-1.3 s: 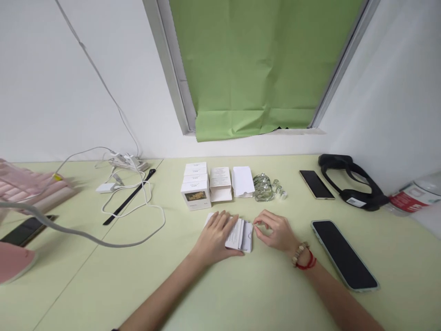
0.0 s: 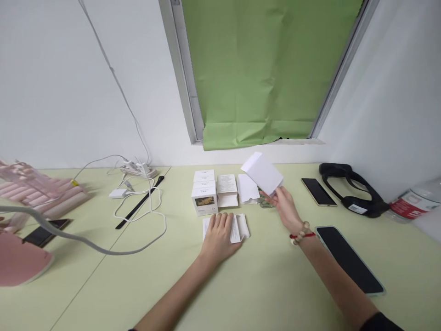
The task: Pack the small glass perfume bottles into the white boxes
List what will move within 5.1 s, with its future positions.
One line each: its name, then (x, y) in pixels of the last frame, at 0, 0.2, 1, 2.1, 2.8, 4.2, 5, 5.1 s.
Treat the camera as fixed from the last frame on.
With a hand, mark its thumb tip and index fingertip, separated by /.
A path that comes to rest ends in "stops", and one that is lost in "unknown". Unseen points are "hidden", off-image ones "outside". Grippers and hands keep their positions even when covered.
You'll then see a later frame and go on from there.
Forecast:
white cardboard insert: (263, 173) (251, 168) (247, 181) stops
white printed perfume box: (223, 228) (221, 228) (222, 228) (234, 209) (231, 180) (227, 178) stops
white printed perfume box: (205, 200) (205, 200) (205, 200) (205, 200) (205, 200) (205, 200) (226, 217) (227, 218)
left hand: (242, 236)/(233, 216) (241, 236)/(233, 216) (241, 235)/(234, 215) (248, 249)/(250, 243) (260, 279)/(268, 266) (213, 203)/(191, 195) (229, 222)/(219, 216) (231, 223)/(219, 218)
right hand: (272, 187)/(269, 184) (253, 181)/(255, 177) (242, 192)/(245, 189) (245, 206)/(256, 204) (234, 191)/(239, 184) (265, 176)/(262, 172) (230, 227)/(226, 213) (231, 228)/(229, 215)

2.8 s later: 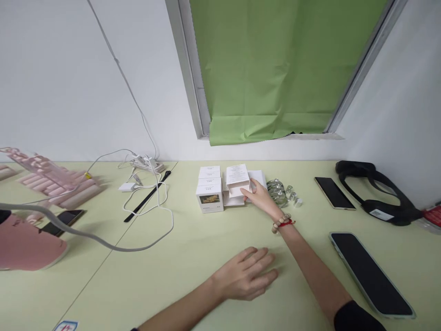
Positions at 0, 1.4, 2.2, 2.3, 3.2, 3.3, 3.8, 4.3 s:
white printed perfume box: (209, 197) (210, 197) (231, 218) (232, 218) (223, 219) (223, 218) (228, 221) (239, 225)
left hand: (267, 285)/(275, 273) (217, 202)/(196, 191) (235, 223)/(224, 216) (236, 224)/(224, 218) (233, 221)/(218, 217) (231, 219)/(218, 217) (231, 223)/(226, 211) (239, 235)/(231, 226)
right hand: (241, 189)/(245, 182) (276, 175)/(271, 170) (235, 228)/(232, 213) (236, 229)/(234, 215) (230, 226)/(224, 213) (230, 223)/(224, 210) (233, 207)/(233, 208) (241, 194)/(240, 190)

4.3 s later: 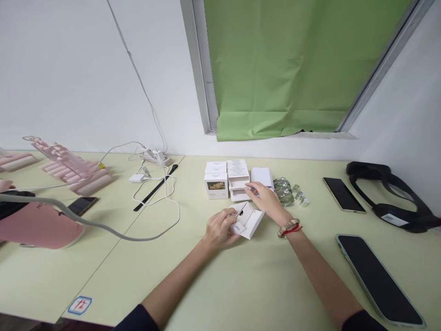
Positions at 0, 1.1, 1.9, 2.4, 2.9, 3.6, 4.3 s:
small yellow perfume vial: hidden hidden (254, 210) (261, 184) (308, 214) (300, 197) (300, 197)
left hand: (243, 229)/(235, 221) (241, 226)/(229, 221) (244, 224)/(246, 204) (239, 219)/(241, 202) (242, 218)/(239, 202) (243, 220)/(244, 205) (238, 222)/(245, 205)
right hand: (247, 189)/(246, 186) (238, 214)/(244, 220) (255, 213)/(257, 213) (265, 179)/(265, 187) (308, 214)/(310, 214) (304, 203)/(305, 193) (247, 215)/(254, 219)

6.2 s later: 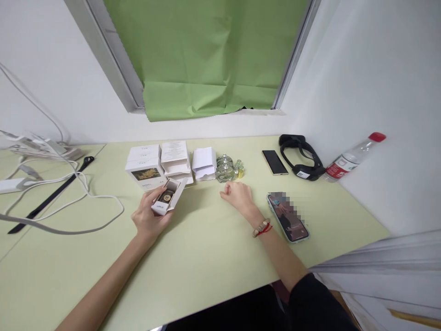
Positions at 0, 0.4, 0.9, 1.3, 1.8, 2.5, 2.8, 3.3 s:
white printed perfume box: (167, 198) (169, 198) (179, 203) (185, 214) (179, 212) (172, 207) (169, 207) (165, 205)
glass perfume bottle with gold neck: (167, 197) (167, 197) (174, 202) hidden hidden (190, 203) (192, 199) (218, 189)
left hand: (172, 202)/(164, 189) (172, 202)/(164, 190) (181, 208)/(176, 196) (190, 217)/(189, 206) (192, 217)/(199, 203) (185, 208)/(189, 195) (182, 207)/(185, 193) (172, 207)/(179, 192)
right hand: (224, 193)/(227, 194) (225, 190)/(228, 192) (228, 188)/(228, 188) (195, 213)/(193, 208) (193, 215)/(192, 212) (198, 204)/(198, 199) (203, 197)/(204, 193) (219, 183)/(221, 180)

